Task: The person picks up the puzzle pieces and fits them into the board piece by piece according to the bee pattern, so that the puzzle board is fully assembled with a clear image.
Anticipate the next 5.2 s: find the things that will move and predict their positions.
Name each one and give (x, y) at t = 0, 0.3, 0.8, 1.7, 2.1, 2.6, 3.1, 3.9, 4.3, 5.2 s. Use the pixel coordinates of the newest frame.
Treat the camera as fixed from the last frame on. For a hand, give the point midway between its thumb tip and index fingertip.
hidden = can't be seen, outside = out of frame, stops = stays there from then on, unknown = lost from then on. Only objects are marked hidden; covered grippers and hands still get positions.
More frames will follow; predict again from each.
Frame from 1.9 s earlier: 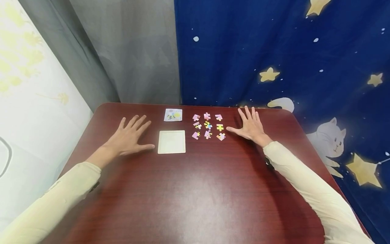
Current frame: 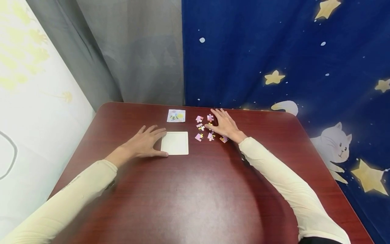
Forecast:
pink corner puzzle piece: (199, 119) (199, 119) (199, 119) (199, 119) (199, 119) (198, 119) (194, 123) (179, 134) (174, 137) (169, 136)
right hand: (206, 117) (203, 118) (200, 118) (195, 119) (195, 119) (194, 120) (191, 124) (177, 133) (172, 137) (166, 136)

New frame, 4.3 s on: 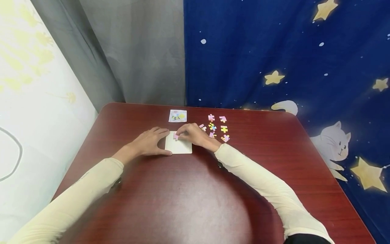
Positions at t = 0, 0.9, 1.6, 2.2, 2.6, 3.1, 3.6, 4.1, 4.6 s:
right hand: (174, 136) (168, 136) (169, 134) (183, 126) (192, 121) (204, 117) stops

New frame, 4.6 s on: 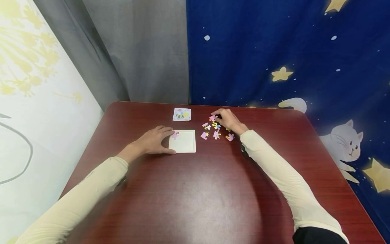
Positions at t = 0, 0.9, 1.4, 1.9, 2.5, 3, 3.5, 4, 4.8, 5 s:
pink puzzle piece with red flower: (213, 119) (205, 120) (196, 125) (188, 132) (182, 134) stops
right hand: (210, 116) (202, 120) (194, 125) (186, 131) (179, 135) (178, 136) (178, 136) (181, 132) (200, 123) (205, 121)

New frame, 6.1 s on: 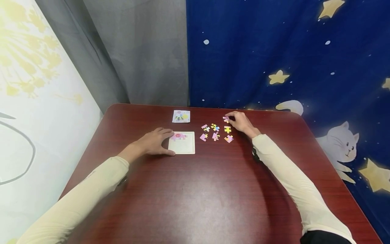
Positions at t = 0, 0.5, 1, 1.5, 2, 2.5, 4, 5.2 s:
pink corner puzzle piece with yellow tab: (226, 119) (226, 120) (224, 119) (216, 121) (206, 126) (199, 131) (188, 136) (189, 136)
right hand: (224, 117) (223, 119) (221, 119) (213, 121) (204, 126) (196, 132) (185, 137) (184, 137)

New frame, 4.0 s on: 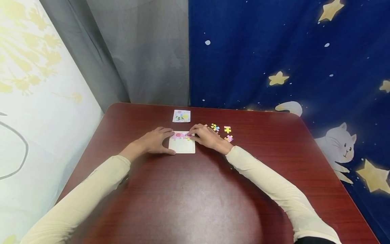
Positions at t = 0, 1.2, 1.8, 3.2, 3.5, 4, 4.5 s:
pink puzzle piece with white and striped patch: hidden hidden hidden (205, 127) (203, 128) (202, 128) (197, 130)
right hand: (185, 137) (185, 136) (186, 136) (201, 128) (200, 127) (199, 128) (193, 130)

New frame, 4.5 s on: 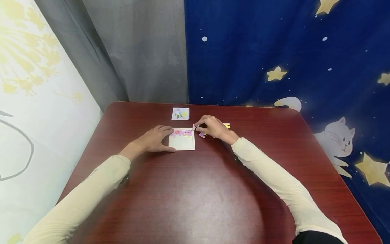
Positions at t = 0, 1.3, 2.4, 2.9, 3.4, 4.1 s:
pink puzzle piece with white and striped patch: (196, 127) (176, 137) stops
right hand: (192, 128) (173, 138) (170, 140) (170, 140) (171, 140) (182, 131)

